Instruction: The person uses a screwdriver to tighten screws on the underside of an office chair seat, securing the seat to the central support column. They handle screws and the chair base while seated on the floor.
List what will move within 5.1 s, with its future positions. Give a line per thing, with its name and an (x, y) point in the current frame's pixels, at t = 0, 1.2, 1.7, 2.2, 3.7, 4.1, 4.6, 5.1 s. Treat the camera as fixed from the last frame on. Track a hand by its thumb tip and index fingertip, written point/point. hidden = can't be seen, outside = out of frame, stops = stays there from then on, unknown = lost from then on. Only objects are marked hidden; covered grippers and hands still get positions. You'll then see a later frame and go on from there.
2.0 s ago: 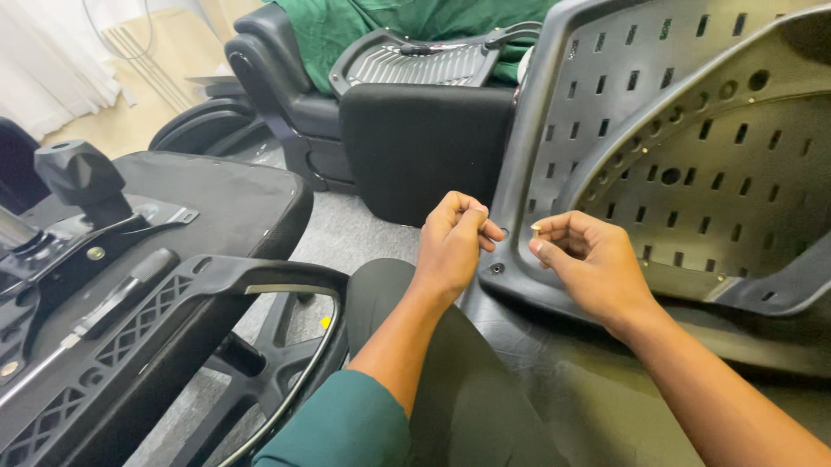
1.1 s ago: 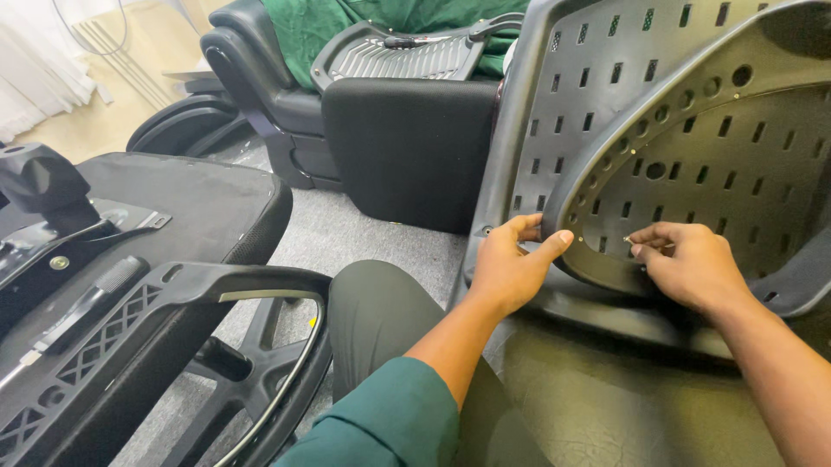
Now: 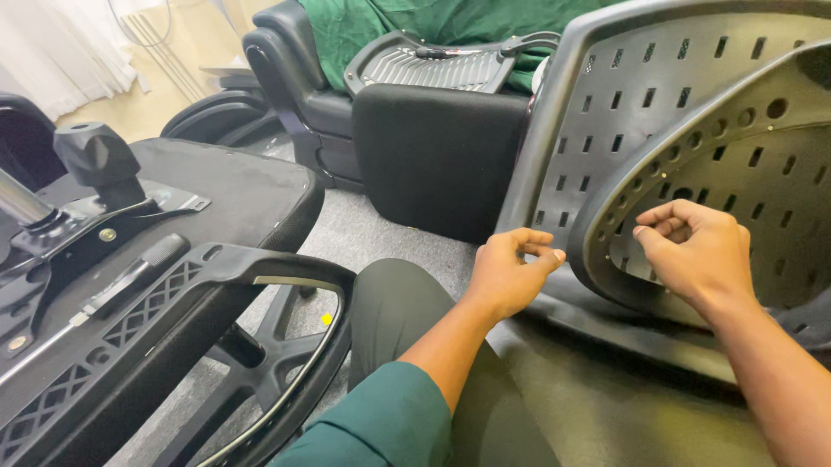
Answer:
black-handled screwdriver: (119, 288) (119, 288) (119, 288) (119, 288) outside outside outside outside
black office chair seat with armrest: (110, 253) (110, 253) (110, 253) (145, 269) (113, 285) (113, 287) (121, 290) (120, 288)
brass-colored armrest bolt: hidden outside outside hidden (45, 430) (46, 425) outside outside
left hand: (561, 255)/(547, 238) (285, 269)/(287, 250) (127, 323)/(133, 307) outside (56, 431)/(20, 429) (57, 424)/(31, 417) (43, 430)/(38, 425) (48, 431)/(28, 437)
right hand: (642, 231)/(644, 223) (384, 226)/(382, 215) (277, 262)/(275, 250) (216, 249)/(212, 228) outside outside outside outside

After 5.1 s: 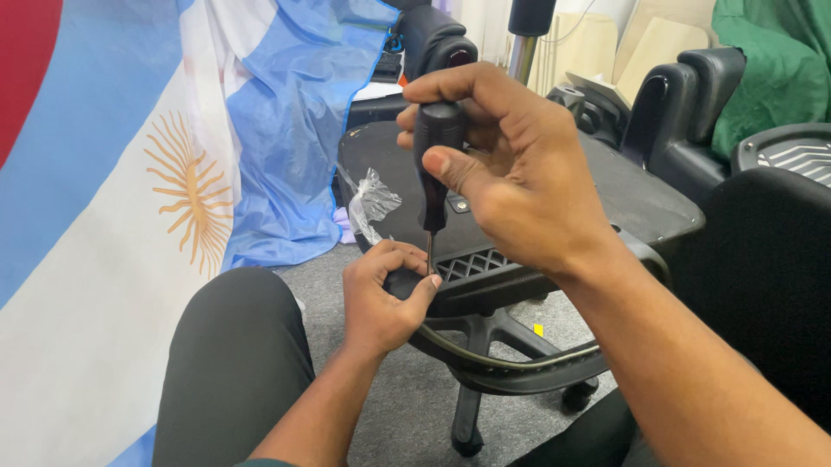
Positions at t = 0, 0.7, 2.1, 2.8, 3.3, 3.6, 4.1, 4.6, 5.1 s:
black-handled screwdriver: (435, 185) (436, 181) (439, 173) (433, 176) (435, 172) (427, 178) (424, 178) (425, 180) (414, 183)
left hand: (432, 280)/(421, 274) (432, 276)/(420, 272) (442, 269)/(433, 255) stops
right hand: (423, 160)/(417, 101) (437, 137)/(424, 88) (436, 127)/(432, 74) (434, 121)/(430, 68) (440, 114)/(429, 73) (428, 109)/(418, 84) (420, 116)/(404, 82) (428, 117)/(410, 84) (393, 128)/(380, 92)

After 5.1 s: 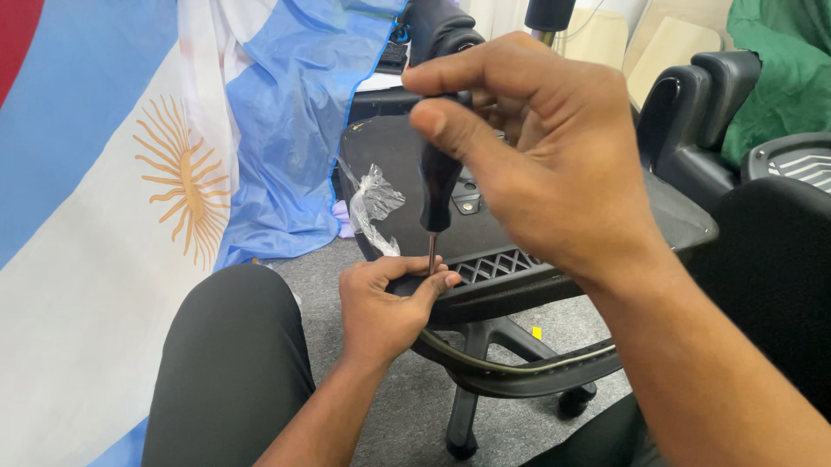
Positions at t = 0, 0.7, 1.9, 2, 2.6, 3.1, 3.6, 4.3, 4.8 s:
right hand: (418, 121)/(406, 81) (428, 79)/(412, 52) (422, 156)/(424, 109) (417, 140)/(402, 82) (443, 118)/(443, 50) (423, 135)/(429, 78) (443, 122)/(429, 62) (430, 133)/(406, 68) (432, 136)/(429, 65)

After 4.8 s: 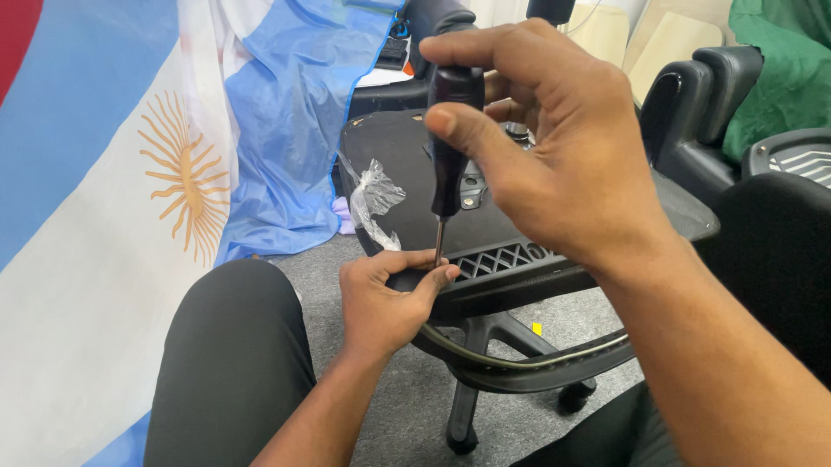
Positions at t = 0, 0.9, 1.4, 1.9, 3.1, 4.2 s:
black-handled screwdriver: (448, 167) (431, 170) (440, 169) (449, 168) (444, 165) (432, 170)
right hand: (431, 127)/(427, 54) (417, 136)/(396, 66) (429, 129)/(414, 71) (434, 128)/(426, 73) (434, 111)/(417, 53) (422, 122)/(400, 70)

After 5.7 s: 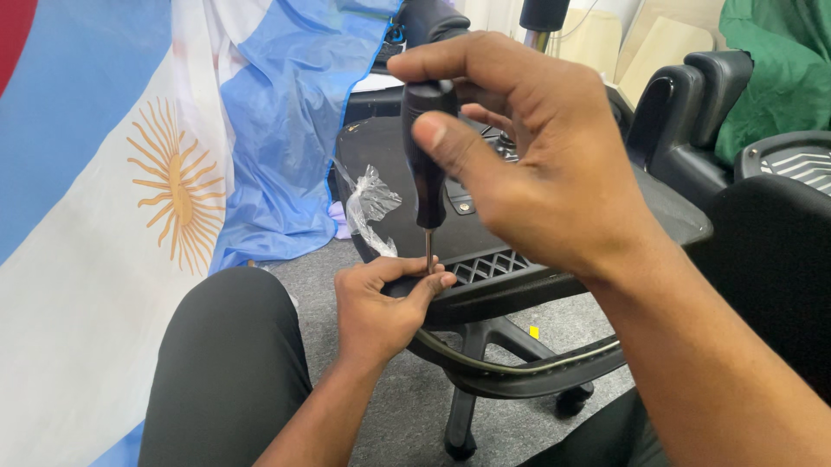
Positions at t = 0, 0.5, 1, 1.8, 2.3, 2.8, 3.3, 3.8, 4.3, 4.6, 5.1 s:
black-handled screwdriver: (430, 176) (430, 178) (440, 178) (435, 181) (439, 178) (440, 173) (433, 178) (438, 174) (440, 179) (452, 173) (441, 174)
right hand: (411, 137)/(397, 73) (418, 141)/(400, 85) (413, 144)/(413, 70) (421, 142)/(403, 78) (428, 136)/(414, 73) (428, 133)/(418, 72) (410, 149)/(407, 65) (428, 137)/(418, 77) (415, 137)/(415, 76) (435, 126)/(434, 57) (423, 140)/(423, 65)

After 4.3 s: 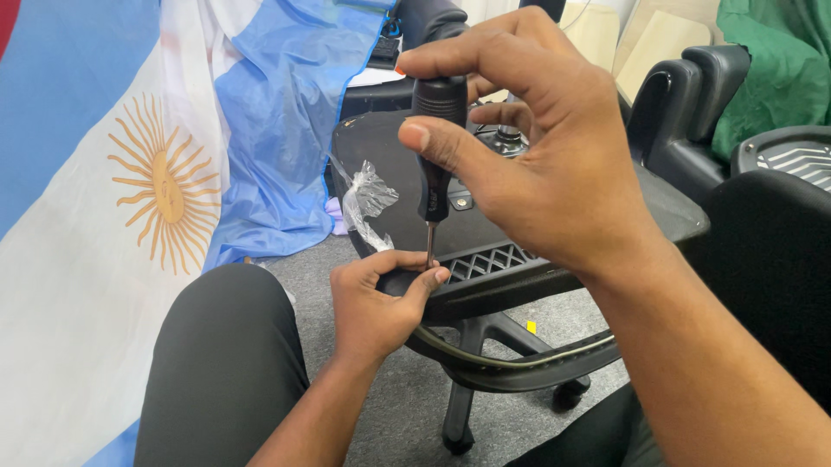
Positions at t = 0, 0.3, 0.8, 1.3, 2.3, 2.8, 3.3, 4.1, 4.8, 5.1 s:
right hand: (409, 130)/(409, 66) (430, 118)/(429, 47) (418, 133)/(417, 55) (437, 119)/(420, 54) (418, 119)/(411, 56) (435, 114)/(422, 46) (426, 126)/(403, 58) (414, 119)/(409, 60) (419, 122)/(406, 50) (418, 131)/(403, 64)

